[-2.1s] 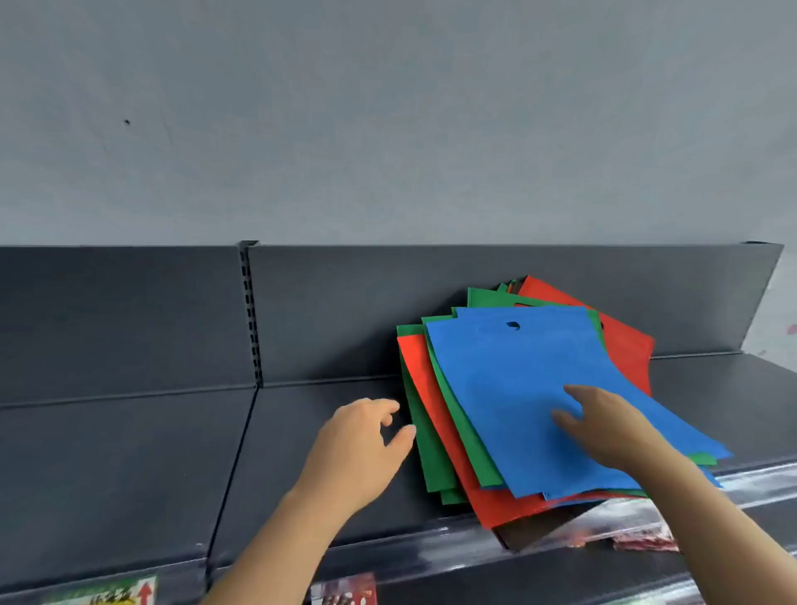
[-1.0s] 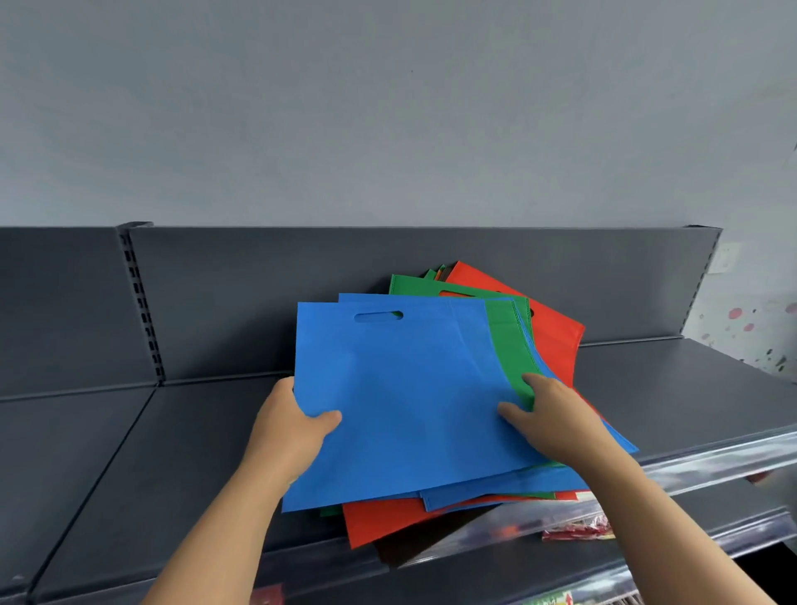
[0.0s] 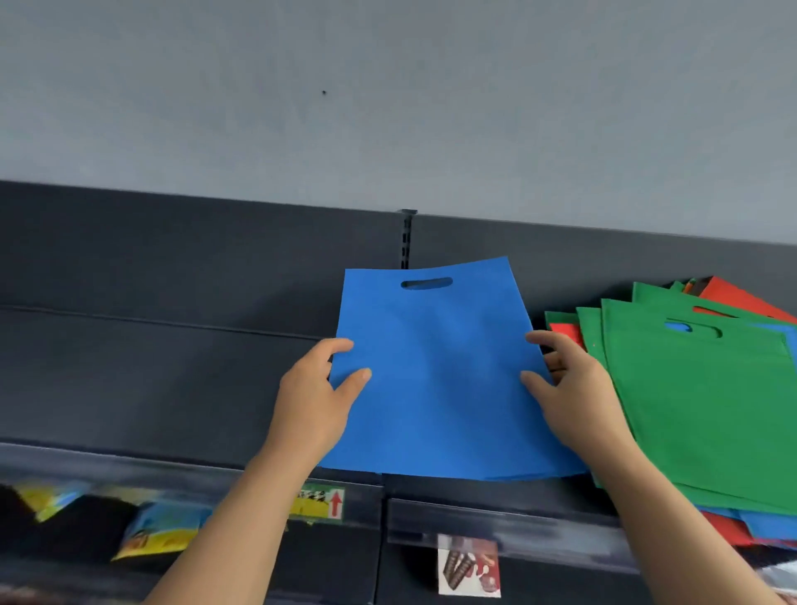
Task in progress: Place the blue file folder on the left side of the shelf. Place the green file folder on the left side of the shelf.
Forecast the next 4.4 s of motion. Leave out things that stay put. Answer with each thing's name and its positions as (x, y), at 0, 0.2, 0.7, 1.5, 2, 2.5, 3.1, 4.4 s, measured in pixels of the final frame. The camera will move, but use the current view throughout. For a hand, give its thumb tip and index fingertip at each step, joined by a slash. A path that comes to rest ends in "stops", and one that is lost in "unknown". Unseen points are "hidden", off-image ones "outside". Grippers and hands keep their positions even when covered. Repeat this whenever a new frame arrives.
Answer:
blue bag-like file folder: (442, 377) (329, 376) (138, 367) outside outside outside outside hidden
left hand: (365, 366)/(349, 337) (232, 372)/(227, 346) (7, 381)/(13, 348) outside outside outside outside (265, 371)/(286, 358)
right hand: (523, 374)/(525, 336) (411, 371)/(411, 345) (230, 356)/(234, 335) (62, 345)/(71, 328) outside outside outside (375, 437)/(416, 412)

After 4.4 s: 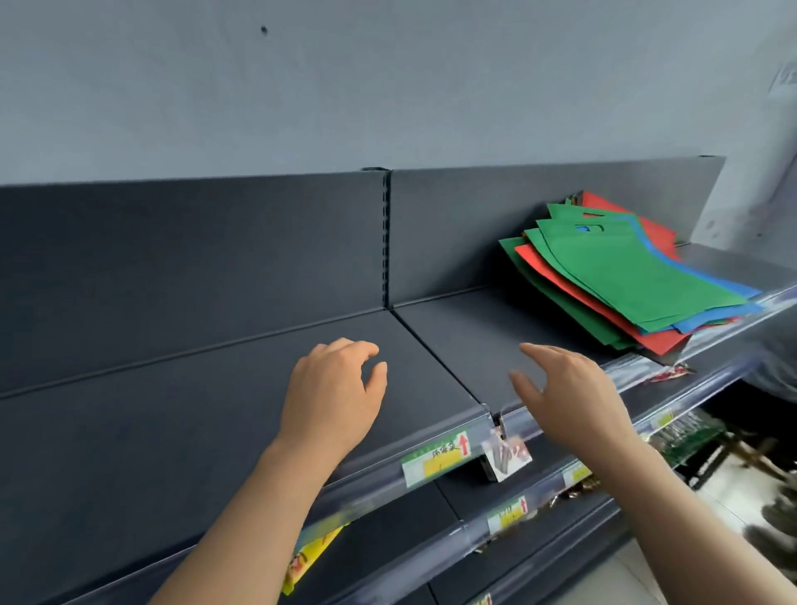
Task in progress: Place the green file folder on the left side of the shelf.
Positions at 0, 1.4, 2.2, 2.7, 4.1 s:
green bag-like file folder: (629, 274) (662, 270) (660, 280) (635, 289) (176, 450)
left hand: (379, 356)/(377, 339) (592, 290)/(588, 276) (592, 292)/(588, 290) (566, 285)/(554, 271) (36, 508)/outside
right hand: (512, 367)/(521, 336) (691, 279)/(691, 278) (675, 283)/(703, 291) (656, 283)/(655, 263) (266, 398)/(272, 366)

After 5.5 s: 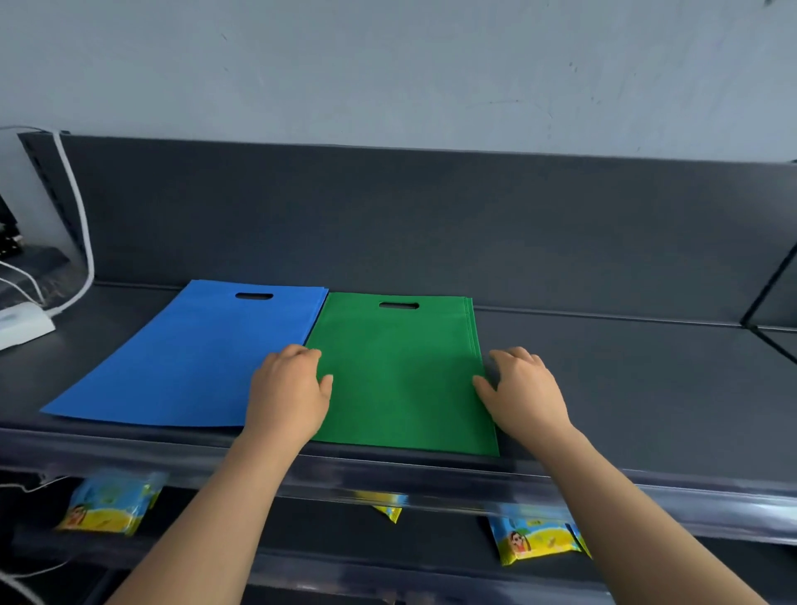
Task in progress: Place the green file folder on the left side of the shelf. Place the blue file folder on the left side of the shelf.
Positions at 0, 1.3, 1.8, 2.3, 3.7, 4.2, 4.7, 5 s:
blue bag-like file folder: outside outside outside outside outside outside outside (689, 390)
left hand: (329, 368)/(315, 345) outside outside outside outside outside outside (655, 409)/(651, 389)
right hand: (479, 372)/(493, 373) outside outside outside outside outside outside outside

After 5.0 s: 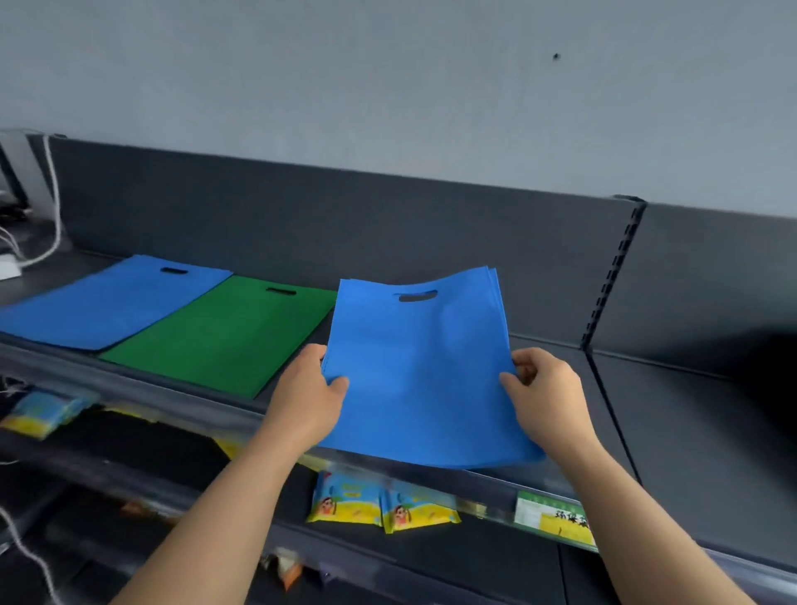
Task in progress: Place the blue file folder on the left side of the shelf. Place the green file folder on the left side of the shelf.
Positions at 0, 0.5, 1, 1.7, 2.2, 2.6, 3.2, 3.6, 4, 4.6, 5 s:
blue bag-like file folder: (423, 374) (296, 331) (161, 305) (108, 304) stops
left hand: (342, 370)/(345, 355) (215, 334)/(215, 325) (85, 296)/(88, 290) (42, 292)/(42, 292) (77, 283)/(86, 270) (160, 301)/(178, 294) (401, 380)/(410, 360) (595, 411)/(599, 384) outside/(783, 403) outside outside
right hand: (509, 371)/(503, 363) (362, 319)/(358, 314) (224, 299)/(228, 295) (152, 310)/(156, 314) (159, 298)/(185, 293) (226, 323)/(250, 316) (517, 458)/(547, 433) (779, 524)/outside outside outside outside

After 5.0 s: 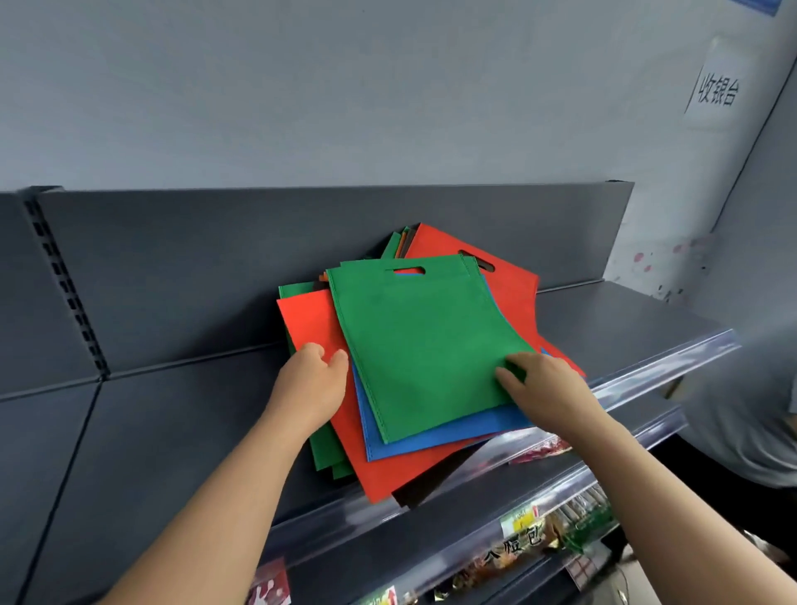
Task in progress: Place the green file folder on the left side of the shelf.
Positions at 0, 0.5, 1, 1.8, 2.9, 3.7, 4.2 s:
green bag-like file folder: (430, 343) (409, 361) (392, 377) (109, 435) outside hidden hidden
left hand: (344, 347)/(326, 350) (364, 378)/(341, 373) (345, 385)/(326, 379) (1, 455)/outside unknown
right hand: (501, 367)/(516, 383) (493, 374)/(512, 382) (470, 373)/(490, 357) (250, 400)/(240, 367) outside outside outside

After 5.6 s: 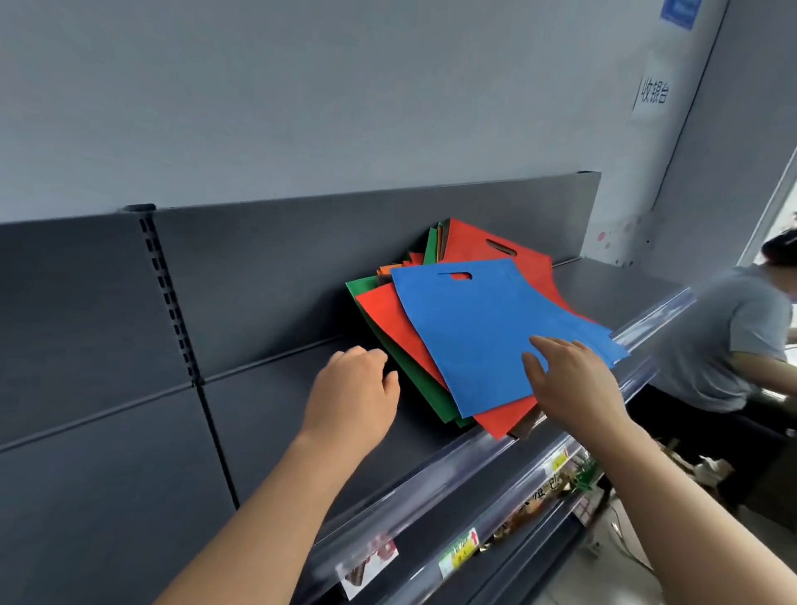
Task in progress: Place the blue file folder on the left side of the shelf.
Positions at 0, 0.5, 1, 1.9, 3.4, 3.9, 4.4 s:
blue bag-like file folder: (486, 331) (494, 338) (489, 363) (455, 371) outside outside hidden
left hand: (392, 362)/(383, 358) (450, 345)/(431, 353) (441, 358)/(430, 366) (389, 364)/(380, 355) outside unknown
right hand: (529, 351)/(540, 352) (550, 342)/(555, 353) (557, 335)/(559, 339) (524, 330)/(517, 328) outside outside unknown

